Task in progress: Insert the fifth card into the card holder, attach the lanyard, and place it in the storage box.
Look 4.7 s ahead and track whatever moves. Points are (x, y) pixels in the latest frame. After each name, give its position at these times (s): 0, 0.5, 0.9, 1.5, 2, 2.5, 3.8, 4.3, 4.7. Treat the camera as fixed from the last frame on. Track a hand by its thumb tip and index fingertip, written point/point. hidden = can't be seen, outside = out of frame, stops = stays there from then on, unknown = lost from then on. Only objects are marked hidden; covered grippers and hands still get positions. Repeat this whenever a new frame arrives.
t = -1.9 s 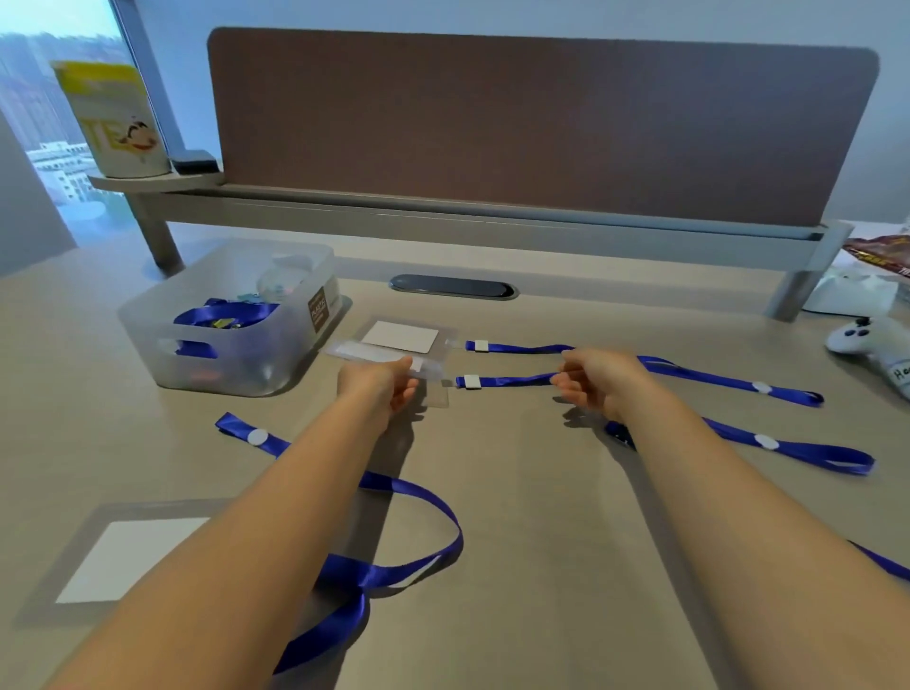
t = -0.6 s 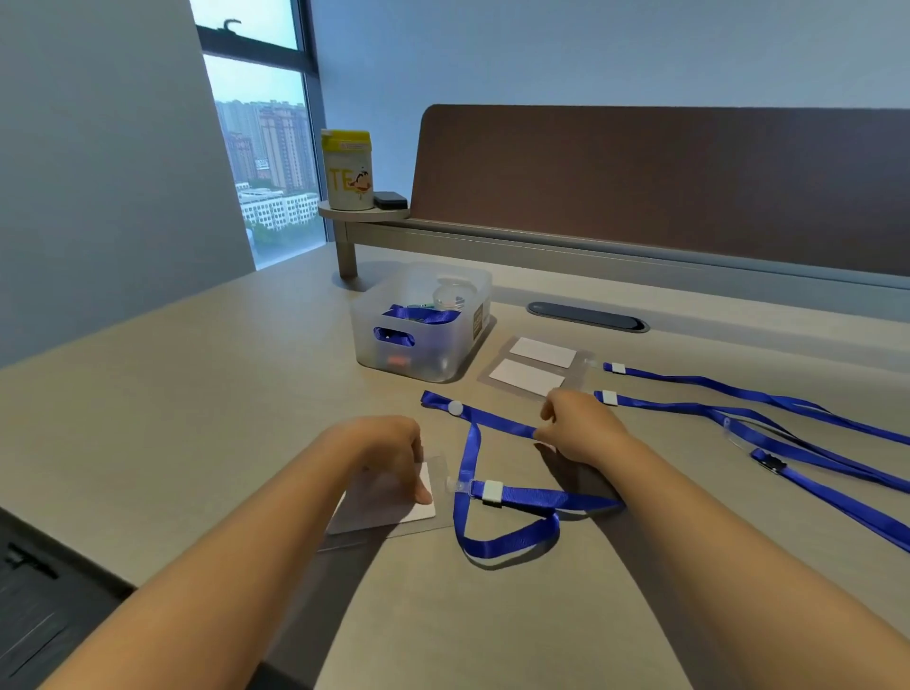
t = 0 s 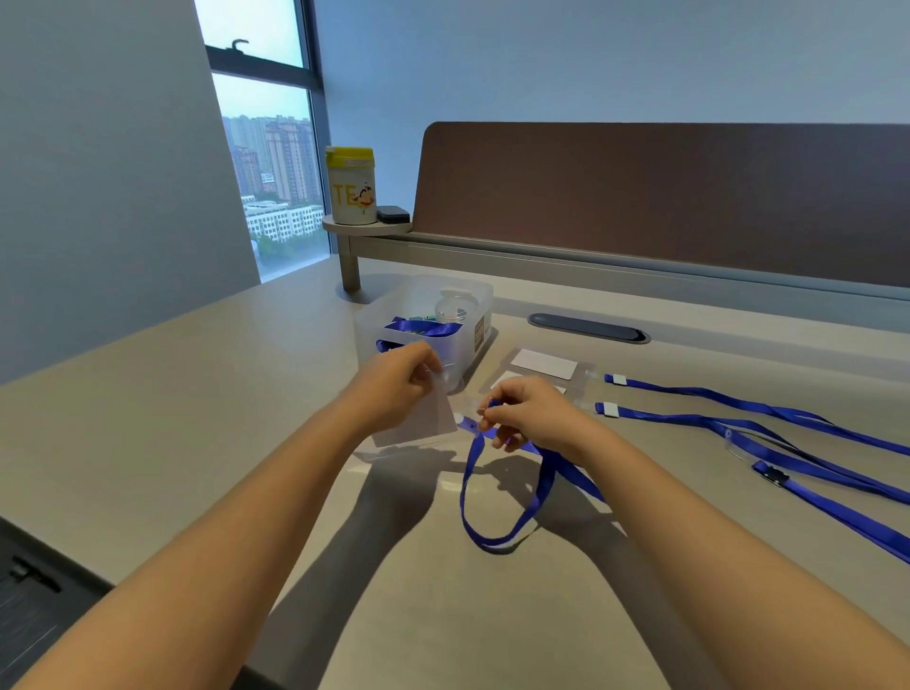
clear card holder with white card: (419, 413) (452, 419) (471, 401) (477, 402) (476, 359) (474, 367) (374, 360) (326, 298) (326, 305)
blue lanyard with white clip: (529, 477) (533, 466) (536, 455) (522, 444) (510, 428) (562, 466) (481, 392) (422, 260) (421, 319)
left hand: (432, 375)/(437, 361) (491, 367)/(473, 344) (489, 350)/(478, 339) (475, 323)/(491, 340) (474, 343)/(474, 328) (463, 348)/(456, 337) (366, 320)/(364, 320) (321, 260)/(321, 265) (314, 268)/(311, 271)
right hand: (484, 411)/(474, 415) (488, 366)/(476, 379) (492, 346)/(479, 356) (490, 326)/(480, 340) (504, 311)/(498, 325) (508, 389)/(510, 404) (474, 345)/(475, 352) (453, 221)/(451, 219) (445, 313)/(432, 312)

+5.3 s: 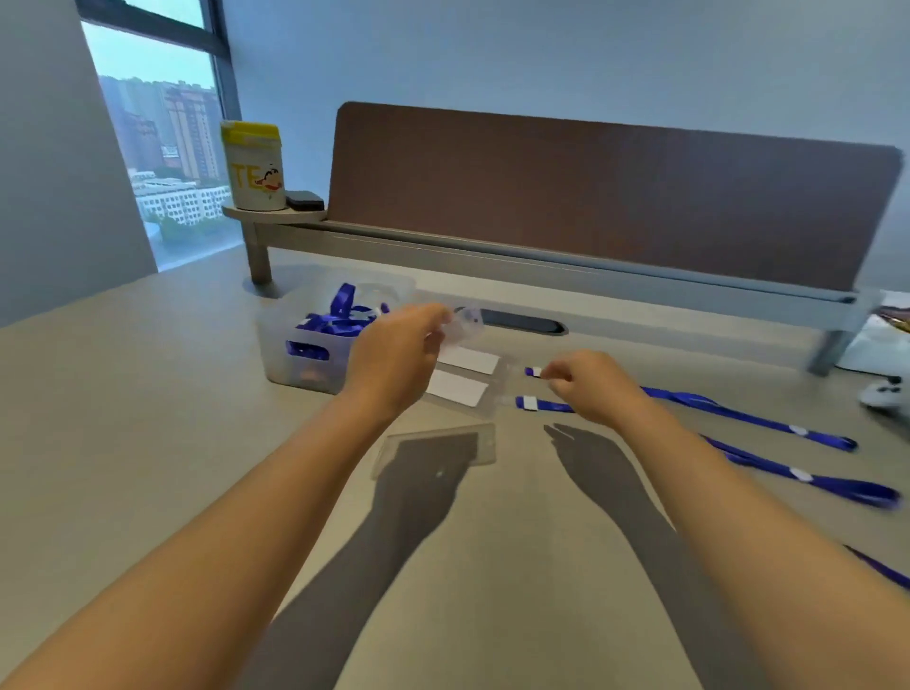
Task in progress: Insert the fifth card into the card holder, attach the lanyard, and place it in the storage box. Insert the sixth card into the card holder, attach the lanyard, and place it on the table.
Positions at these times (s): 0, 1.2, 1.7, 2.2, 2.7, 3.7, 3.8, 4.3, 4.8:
clear card holder with white card: (452, 327) (584, 397) (584, 401) (577, 415) (572, 379) (574, 399) (576, 409) (578, 404) (578, 365)
blue lanyard with black buckle: (874, 563) (781, 538) (770, 573) (762, 569) (746, 567) (731, 544) (728, 543) (718, 533) (719, 540)
left hand: (442, 324)/(445, 302) (584, 358)/(583, 356) (589, 354)/(583, 335) (580, 355)/(577, 327) (571, 383)/(586, 368) (581, 339)/(571, 341) (584, 333)/(572, 341) (578, 338)/(577, 347) (549, 328)/(554, 396)
right hand: (550, 376)/(538, 370) (637, 402)/(639, 422) (628, 368)/(631, 396) (612, 364)/(609, 380) (607, 349)/(597, 383) (587, 361)/(566, 368) (589, 353)/(569, 364) (582, 350)/(563, 365) (591, 331)/(584, 346)

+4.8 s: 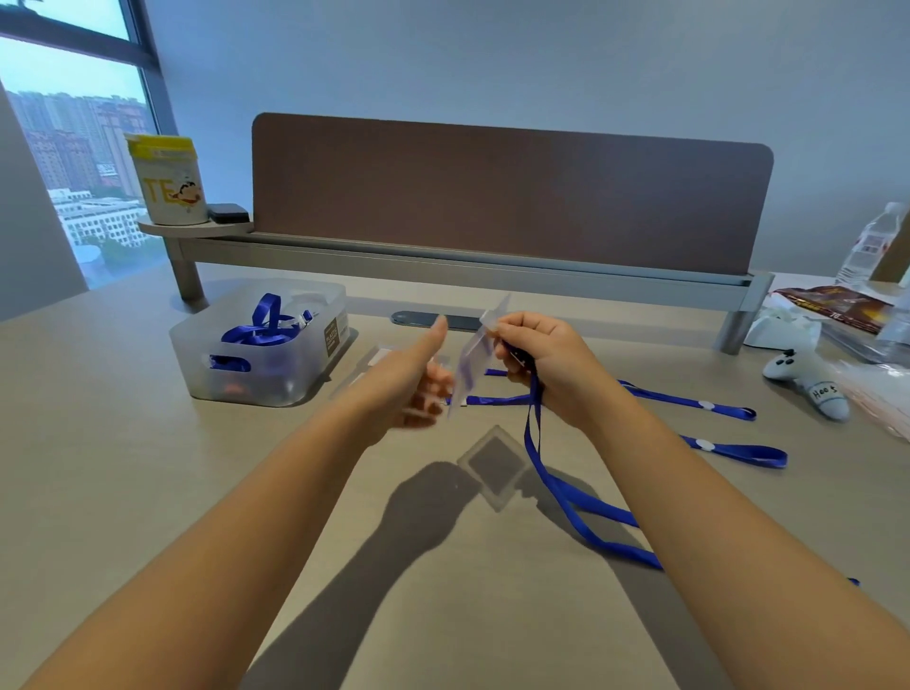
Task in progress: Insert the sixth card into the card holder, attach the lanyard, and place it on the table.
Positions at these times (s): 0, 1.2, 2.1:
clear card holder with white card: (478, 356) (440, 353) (398, 406)
blue lanyard with black buckle: (576, 501) (607, 508) (710, 516)
left hand: (451, 322)/(460, 387) (457, 355)/(458, 357) (413, 415)/(409, 408)
right hand: (489, 323)/(480, 337) (605, 372)/(577, 364) (584, 424)/(578, 413)

